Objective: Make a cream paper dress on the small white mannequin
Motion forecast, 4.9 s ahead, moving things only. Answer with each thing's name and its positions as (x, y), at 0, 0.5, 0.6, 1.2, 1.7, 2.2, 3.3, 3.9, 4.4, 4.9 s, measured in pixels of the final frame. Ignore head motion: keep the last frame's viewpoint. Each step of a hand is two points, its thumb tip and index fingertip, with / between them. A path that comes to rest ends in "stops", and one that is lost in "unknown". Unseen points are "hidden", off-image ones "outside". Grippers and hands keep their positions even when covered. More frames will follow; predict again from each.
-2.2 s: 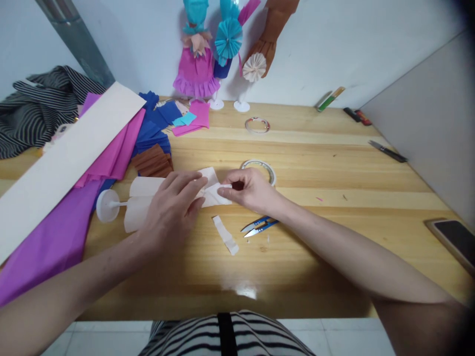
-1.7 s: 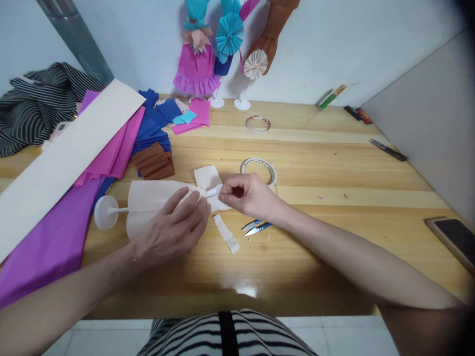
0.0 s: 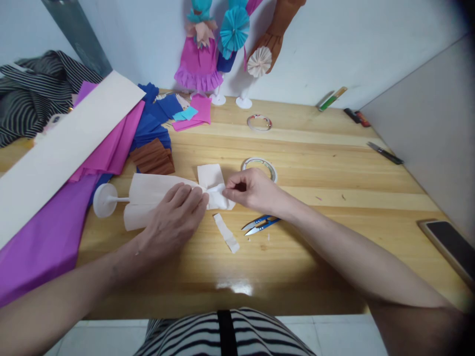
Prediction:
left hand: (198, 208)/(207, 199) (198, 207)/(207, 199) (197, 208)/(207, 199) (198, 209)/(205, 199) (196, 207)/(203, 198) (199, 208)/(202, 203) (197, 210)/(198, 209) (198, 203)/(206, 193) (201, 208)/(206, 201) (198, 198)/(202, 201)
right hand: (223, 192)/(234, 200) (223, 186)/(235, 192) (222, 177)/(227, 180) (216, 172)/(218, 173) (223, 186)/(223, 192) (227, 190)/(225, 196) (218, 195)/(216, 204) (215, 195)/(215, 202) (240, 179)/(236, 186) (273, 186)/(269, 188)

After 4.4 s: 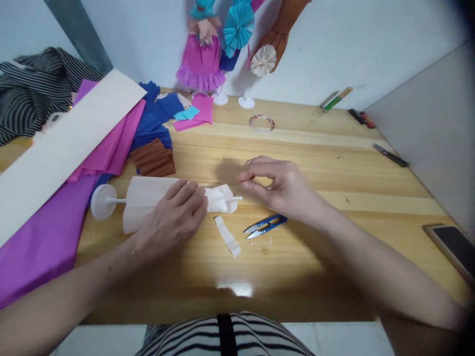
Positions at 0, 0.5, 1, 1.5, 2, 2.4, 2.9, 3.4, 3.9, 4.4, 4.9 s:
small white mannequin in cream paper dress: (171, 201) (172, 197) (185, 139) (204, 143) (198, 144) (193, 147) (231, 189) (237, 199) (178, 158) (193, 163) (187, 156)
left hand: (201, 211)/(207, 203) (199, 200)/(202, 203) (199, 121)/(194, 114) (207, 110)/(208, 95) (199, 131)/(200, 102) (196, 142)/(197, 110) (226, 203)/(234, 165) (246, 200)/(244, 169) (191, 108)/(190, 98) (198, 124)/(201, 112) (204, 124)/(200, 106)
right hand: (242, 181)/(239, 188) (276, 189)/(272, 191) (279, 175)/(276, 184) (239, 124)/(224, 114) (211, 127)/(210, 122) (238, 115)/(228, 114) unknown

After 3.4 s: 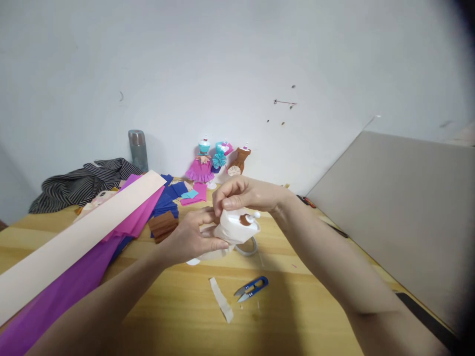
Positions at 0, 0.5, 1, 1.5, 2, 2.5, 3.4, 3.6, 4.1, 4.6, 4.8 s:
small white mannequin in cream paper dress: (225, 235) (202, 222) (208, 225) (204, 222) (201, 207) (200, 209) (196, 225) (200, 231) (205, 222) (216, 235) (206, 251)
left hand: (230, 242)/(228, 229) (211, 207)/(207, 200) (212, 211)/(211, 204) (213, 210)/(210, 202) (203, 206)/(200, 215) (202, 204)/(199, 212) (207, 205)/(201, 205) (207, 204)/(205, 201) (204, 213)/(206, 203) (218, 257)/(233, 266) (208, 281)/(225, 286)
right hand: (222, 204)/(219, 214) (228, 191)/(224, 192) (226, 192)/(220, 192) (227, 201)/(223, 201) (214, 206)/(210, 208) (214, 202)/(212, 204) (226, 209)/(221, 206) (228, 206)/(224, 202) (220, 205)/(215, 209) (239, 228)/(235, 228) (233, 252)/(229, 252)

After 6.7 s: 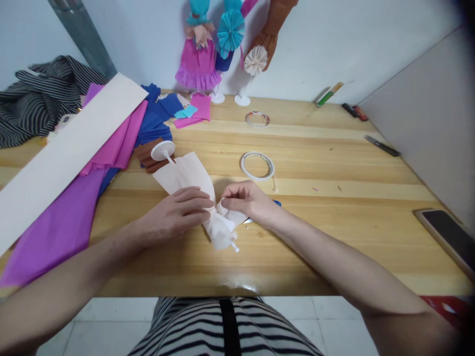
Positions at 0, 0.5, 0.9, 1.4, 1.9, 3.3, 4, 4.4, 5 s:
right hand: (220, 204)/(227, 208) (222, 206)/(224, 212) (228, 202)/(226, 207) (219, 209)/(216, 212) (217, 210)/(219, 215) (221, 215)/(238, 222) (226, 219)/(240, 221) (227, 218)/(232, 221) (215, 212)/(223, 216)

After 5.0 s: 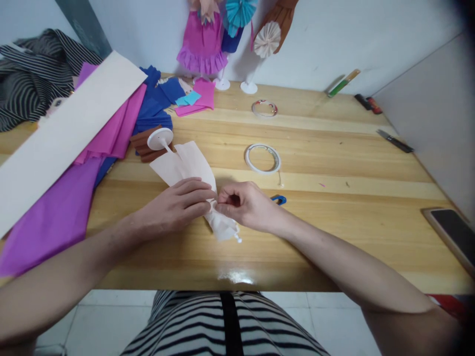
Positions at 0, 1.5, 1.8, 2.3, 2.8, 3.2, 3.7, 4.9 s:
left hand: (206, 211)/(209, 213) (206, 212)/(216, 212) (205, 212)/(212, 213) (205, 213)/(213, 214) (206, 212)/(212, 211) (203, 210)/(209, 211) (207, 208)/(220, 203) (205, 207)/(209, 211)
right hand: (218, 206)/(226, 211) (234, 199)/(225, 190) (230, 194)/(227, 179) (224, 198)/(226, 204) (215, 200)/(219, 204) (213, 199)/(221, 202) (217, 201)/(220, 202) (234, 199)/(232, 199)

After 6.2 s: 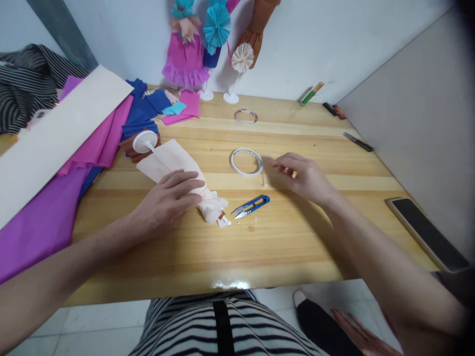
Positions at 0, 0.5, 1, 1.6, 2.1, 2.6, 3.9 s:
blue thread snips: (251, 206) (251, 206) (251, 206) (260, 208) (265, 206) (264, 206) (268, 215)
white tape roll: (246, 162) (249, 162) (251, 163) (252, 162) (252, 162) (252, 162) (264, 147)
left hand: (189, 200)/(199, 202) (190, 196)/(201, 193) (189, 198)/(197, 198) (189, 201)/(200, 202) (200, 182)/(207, 179) (220, 173)/(225, 170) (237, 160)/(248, 151)
right hand: (276, 171)/(266, 168) (264, 165)/(256, 165) (272, 177)/(258, 173) (273, 215)/(258, 206) (278, 216)/(271, 213) (264, 210)/(254, 203) (277, 159)/(268, 162)

